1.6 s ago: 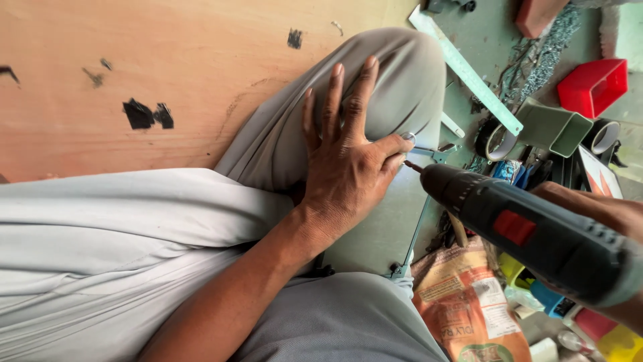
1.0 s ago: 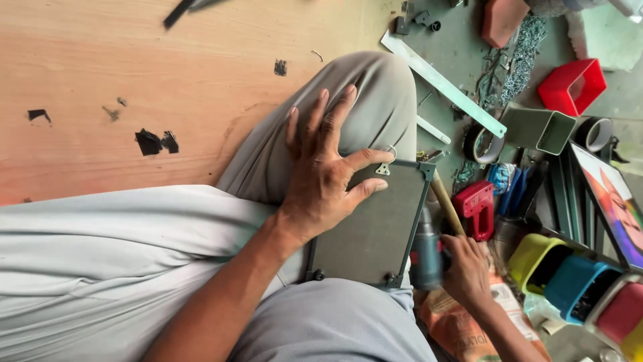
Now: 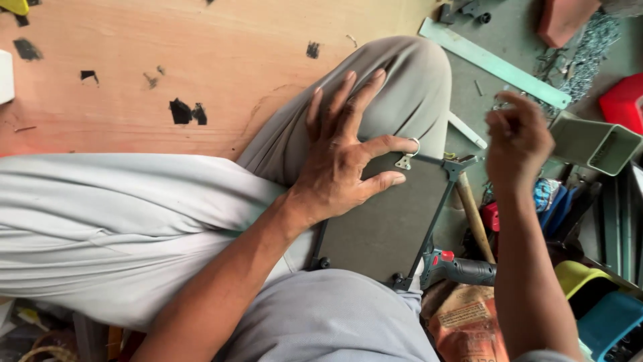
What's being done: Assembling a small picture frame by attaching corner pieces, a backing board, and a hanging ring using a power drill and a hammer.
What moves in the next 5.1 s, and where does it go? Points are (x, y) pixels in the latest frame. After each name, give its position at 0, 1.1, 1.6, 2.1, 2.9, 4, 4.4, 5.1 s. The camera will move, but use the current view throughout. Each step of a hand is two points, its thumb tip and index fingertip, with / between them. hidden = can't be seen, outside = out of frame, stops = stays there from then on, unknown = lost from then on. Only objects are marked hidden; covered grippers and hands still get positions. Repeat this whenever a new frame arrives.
wooden-handled hammer: (470, 209) (470, 209) (470, 209) (470, 209) (470, 209) (469, 197) (511, 266) (484, 177)
small black picture frame with hanging ring: (384, 221) (375, 231) (369, 229) (368, 227) (382, 220) (374, 222) (377, 221) (380, 220)
left hand: (401, 185)/(410, 155) (402, 186)/(396, 154) (403, 183)/(398, 157) (402, 176)/(395, 161) (403, 175)/(397, 172) (397, 176)/(391, 172) stops
right hand: (489, 114)/(496, 103) (414, 168)/(417, 164) (409, 167)/(412, 168) (408, 165)/(413, 166) (475, 175)/(500, 156) (501, 235)/(502, 207) (469, 241)/(468, 213) (469, 198)/(483, 184)

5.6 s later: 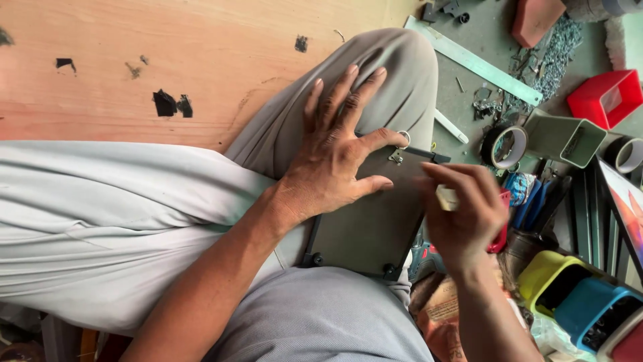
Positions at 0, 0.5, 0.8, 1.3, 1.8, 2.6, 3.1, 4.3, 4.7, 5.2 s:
small black picture frame with hanging ring: (370, 213) (356, 218) (360, 212) (371, 206) (379, 205) (374, 209) (366, 209) (364, 211) (359, 211) (365, 213)
small metal screw: hidden hidden hidden hidden hidden (507, 149) (445, 174) (396, 157) stops
left hand: (390, 187)/(400, 145) (387, 181)/(397, 143) (387, 182)/(398, 144) (386, 186)/(408, 129) (390, 188)/(390, 134) (389, 188)/(386, 140) (391, 185)/(385, 143) (392, 184)/(387, 138) (387, 182)/(397, 122) (386, 191)/(404, 123)
right hand: (423, 172)/(432, 162) (397, 158)/(401, 156) (399, 164)/(405, 159) (503, 124)/(504, 118) (506, 101)/(506, 101) (523, 150)/(512, 152) (461, 174)/(456, 170) (399, 162)/(403, 153) (394, 161)/(402, 155) (407, 168)/(416, 161)

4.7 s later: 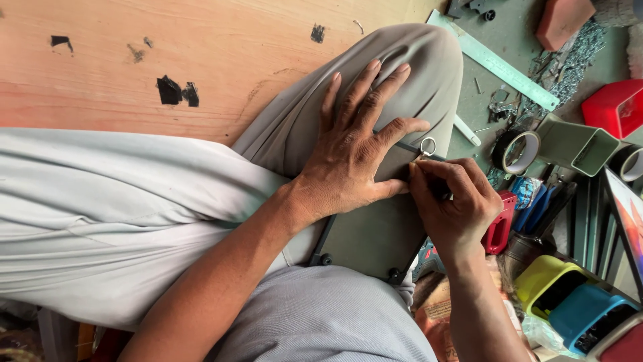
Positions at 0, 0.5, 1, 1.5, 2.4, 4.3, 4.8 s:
cordless power drill: (428, 260) (428, 260) (428, 260) (428, 260) (428, 260) (555, 249) hidden
wooden-handled hammer: hidden hidden (447, 209) (477, 204) (483, 223) stops
small black picture frame with hanging ring: (374, 216) (380, 219) (385, 216) (384, 217) (385, 221) (396, 219) (395, 213)
left hand: (405, 187)/(424, 128) (403, 197)/(432, 129) (400, 196)/(427, 134) (402, 196)/(421, 113) (404, 192)/(425, 156) (419, 178)/(435, 144) (421, 178)/(442, 123)
right hand: (414, 167)/(424, 161) (427, 176)/(438, 169) (437, 210)/(449, 190) (552, 235)/(575, 208) (448, 273)/(449, 243) (601, 261)/(593, 224) unknown

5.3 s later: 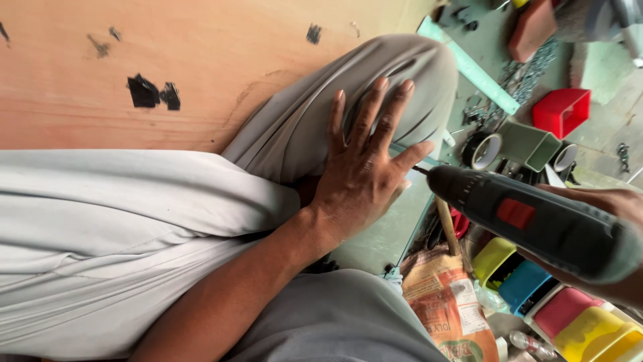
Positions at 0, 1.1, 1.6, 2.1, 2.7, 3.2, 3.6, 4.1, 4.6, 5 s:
wooden-handled hammer: (445, 221) (445, 221) (445, 221) (445, 221) (445, 221) (445, 221) (445, 221) (445, 221) (439, 179) (532, 139)
small black picture frame with hanging ring: (387, 223) outside outside outside outside outside outside (232, 1) outside outside
left hand: (409, 180)/(429, 148) outside outside outside outside outside outside (311, 1)/outside outside outside

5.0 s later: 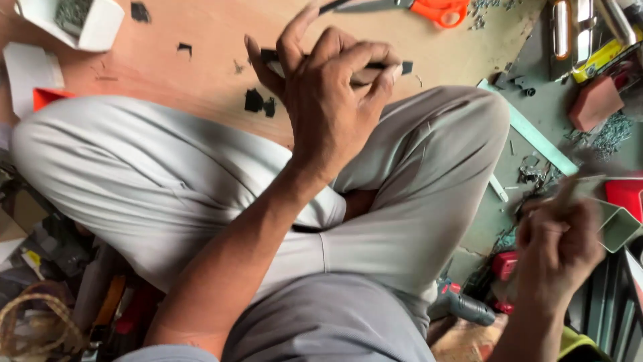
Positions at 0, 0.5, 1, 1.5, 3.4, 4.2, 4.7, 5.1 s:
wooden-handled hammer: (571, 193) (452, 84) (453, 88) (453, 83) (487, 242) stops
small black picture frame with hanging ring: (342, 66) (334, 59) (331, 58) (333, 53) (397, 67) (369, 69) (354, 80) (413, 75)
left hand: (394, 68)/(393, 63) (387, 63)/(386, 56) (388, 59)/(387, 52) (387, 58)/(377, 58) (340, 58)/(350, 39) (352, 64)/(354, 49) (343, 63)/(343, 56) (355, 60)/(347, 59)
right hand: (555, 208)/(549, 205) (465, 122)/(486, 88) (468, 128)/(485, 93) (468, 117)/(486, 83) (637, 198)/(635, 194) (364, 55)/(366, 48) (363, 88)/(355, 64) (519, 211)/(533, 199)

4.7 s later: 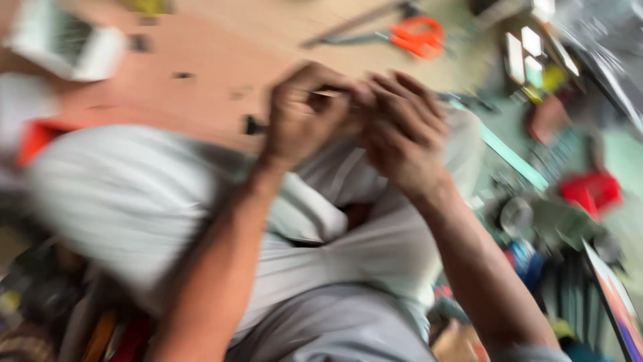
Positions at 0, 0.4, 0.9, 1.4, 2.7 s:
wooden-handled hammer: (471, 248) (471, 248) (577, 188) (426, 109) (543, 103)
small black picture frame with hanging ring: (357, 106) (409, 102) (408, 103) (395, 97) (392, 64)
left hand: (344, 90)/(345, 85) (358, 89)/(352, 89) (359, 90)/(354, 87) (349, 88)/(343, 86) (342, 57)/(337, 37)
right hand: (365, 113)/(360, 93) (497, 218)/(507, 206) (534, 207)/(551, 192) (447, 157)/(458, 124) (485, 157)/(505, 137)

